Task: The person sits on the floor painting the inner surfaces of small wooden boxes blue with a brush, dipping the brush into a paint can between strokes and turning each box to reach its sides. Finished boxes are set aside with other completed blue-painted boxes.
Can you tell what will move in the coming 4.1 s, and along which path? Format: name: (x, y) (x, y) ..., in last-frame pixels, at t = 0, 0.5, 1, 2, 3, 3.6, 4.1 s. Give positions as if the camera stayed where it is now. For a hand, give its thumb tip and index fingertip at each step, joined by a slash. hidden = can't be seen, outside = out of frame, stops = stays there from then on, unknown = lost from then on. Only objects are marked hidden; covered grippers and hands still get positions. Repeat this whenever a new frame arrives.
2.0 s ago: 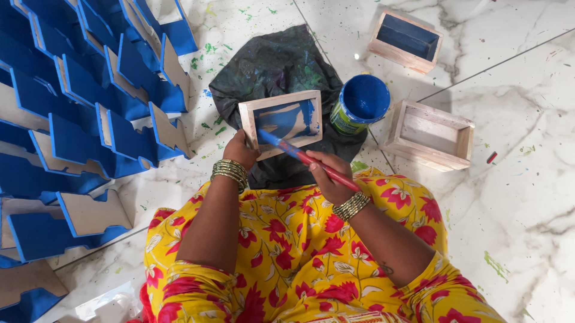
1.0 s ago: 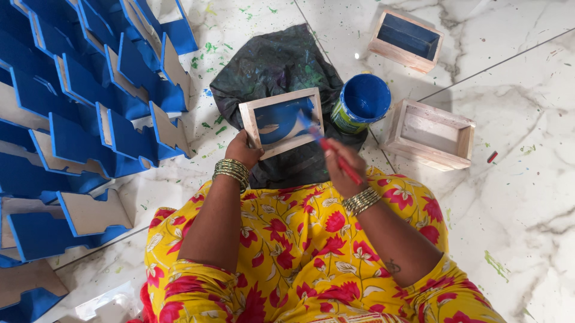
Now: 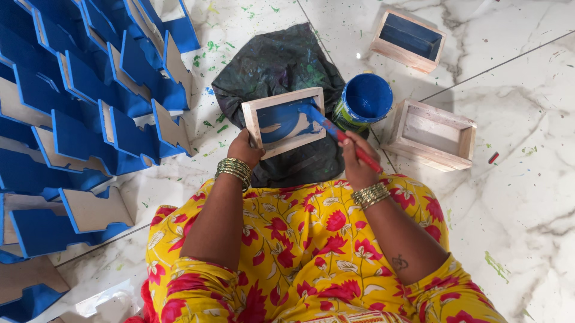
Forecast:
red-handled paintbrush: (342, 138) (326, 146) (317, 152) (321, 154) (328, 145) (320, 152) (342, 145)
right hand: (346, 141)/(346, 131) (323, 149)/(326, 136) (328, 156)/(320, 146) (320, 161)/(318, 147) (334, 145)/(328, 138) (323, 155)/(320, 145) (340, 147)/(340, 139)

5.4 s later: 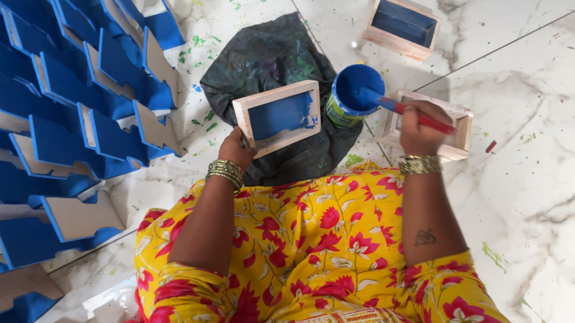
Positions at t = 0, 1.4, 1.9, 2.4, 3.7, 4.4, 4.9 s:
small wooden box with blue interior: (278, 117) (280, 117) (281, 118) (282, 117) (289, 115) stops
red-handled paintbrush: (406, 110) (322, 134) (315, 147) (328, 146) (345, 135) (361, 133) (347, 143)
left hand: (257, 150)/(246, 133) (255, 151)/(247, 127) (253, 152)/(248, 126) (255, 151)/(244, 123) (267, 145)/(251, 115) (267, 146)/(249, 116) (263, 148)/(248, 118)
right hand: (412, 106)/(409, 104) (331, 135)/(324, 130) (322, 154)/(313, 148) (336, 153)/(327, 146) (346, 131)/(345, 127) (362, 131)/(359, 127) (353, 142)/(347, 137)

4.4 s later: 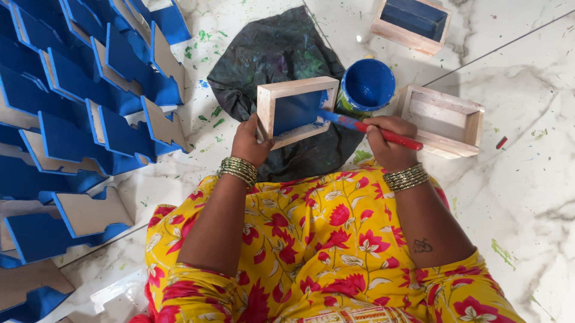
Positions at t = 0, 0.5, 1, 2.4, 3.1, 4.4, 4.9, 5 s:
small wooden box with blue interior: (296, 111) (296, 112) (290, 111) (280, 109) (287, 110) (286, 103) (279, 96) (282, 96)
red-handled paintbrush: (368, 129) (355, 139) (360, 134) (324, 124) (353, 132) (377, 123) (377, 108) (385, 101)
left hand: (272, 142)/(255, 112) (269, 144)/(253, 114) (267, 142)/(254, 117) (268, 136)/(257, 130) (265, 134)/(257, 116) (272, 125)/(260, 107) (270, 117)/(249, 92) (271, 118)/(252, 92)
right hand: (370, 127)/(366, 122) (360, 138)/(354, 133) (359, 134)/(357, 128) (323, 135)/(321, 120) (352, 131)/(351, 127) (401, 121)/(389, 117) (407, 112)/(396, 105) (408, 105)/(399, 99)

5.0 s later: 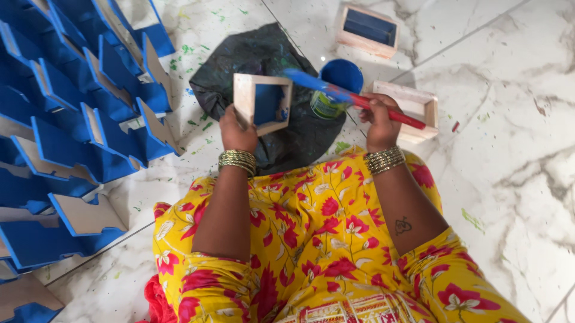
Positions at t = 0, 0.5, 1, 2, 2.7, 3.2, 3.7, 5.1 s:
small wooden box with blue interior: (262, 103) (263, 110) (261, 111) (258, 110) (254, 108) (254, 110) (255, 111) (247, 109)
red-handled paintbrush: (356, 100) (370, 89) (395, 99) (332, 123) (310, 141) (306, 144) (300, 146) (301, 151)
left hand: (254, 124)/(234, 101) (253, 130)/(232, 110) (251, 134)/(230, 113) (250, 128)/(235, 96) (247, 122)/(228, 100) (244, 123)/(228, 103) (242, 123)/(228, 102) (234, 116)/(219, 99)
right hand: (376, 101)/(368, 97) (366, 84)/(367, 84) (406, 93)/(399, 94) (337, 123)/(331, 117) (313, 145)/(304, 137) (309, 151)/(299, 142) (300, 153)/(290, 145) (306, 159)/(296, 154)

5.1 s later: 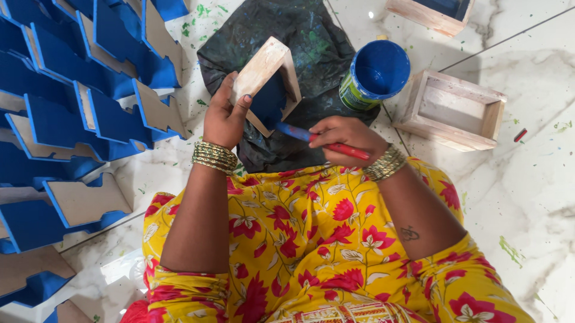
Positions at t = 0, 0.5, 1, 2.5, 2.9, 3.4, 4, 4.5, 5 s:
red-handled paintbrush: (322, 142) (317, 138) (323, 130) (332, 138) (334, 137) (336, 128) stops
left hand: (250, 95)/(236, 72) (241, 94)/(227, 74) (246, 95)/(230, 73) (255, 96)/(238, 73) (256, 95)/(238, 72) (259, 96)/(241, 72) (263, 96)/(246, 71) stops
right hand: (326, 152)/(315, 145) (324, 148)/(313, 140) (323, 141)/(316, 131) (332, 146)/(326, 138) (331, 142)/(325, 133) (335, 132)/(331, 124) stops

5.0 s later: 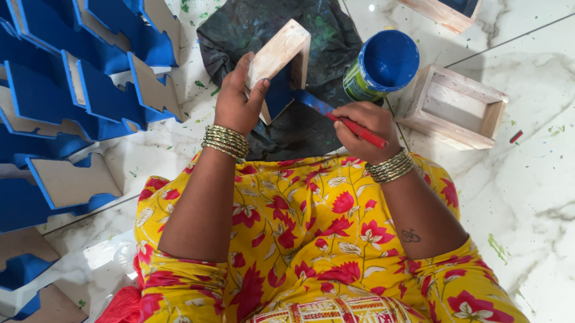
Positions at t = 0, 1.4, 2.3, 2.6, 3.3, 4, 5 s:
red-handled paintbrush: (341, 119) (325, 113) (334, 119) (329, 125) (335, 117) (334, 118) (342, 114)
left hand: (266, 83)/(249, 54) (267, 83)/(248, 54) (270, 83)/(251, 53) (273, 84)/(253, 53) (273, 84)/(254, 52) (276, 97)/(254, 53) (274, 103)/(259, 54)
right hand: (338, 123)/(336, 114) (317, 111)/(318, 104) (330, 115)/(330, 109) (323, 123)/(322, 117) (329, 113)/(328, 108) (330, 115)/(329, 111) (338, 109)/(336, 107)

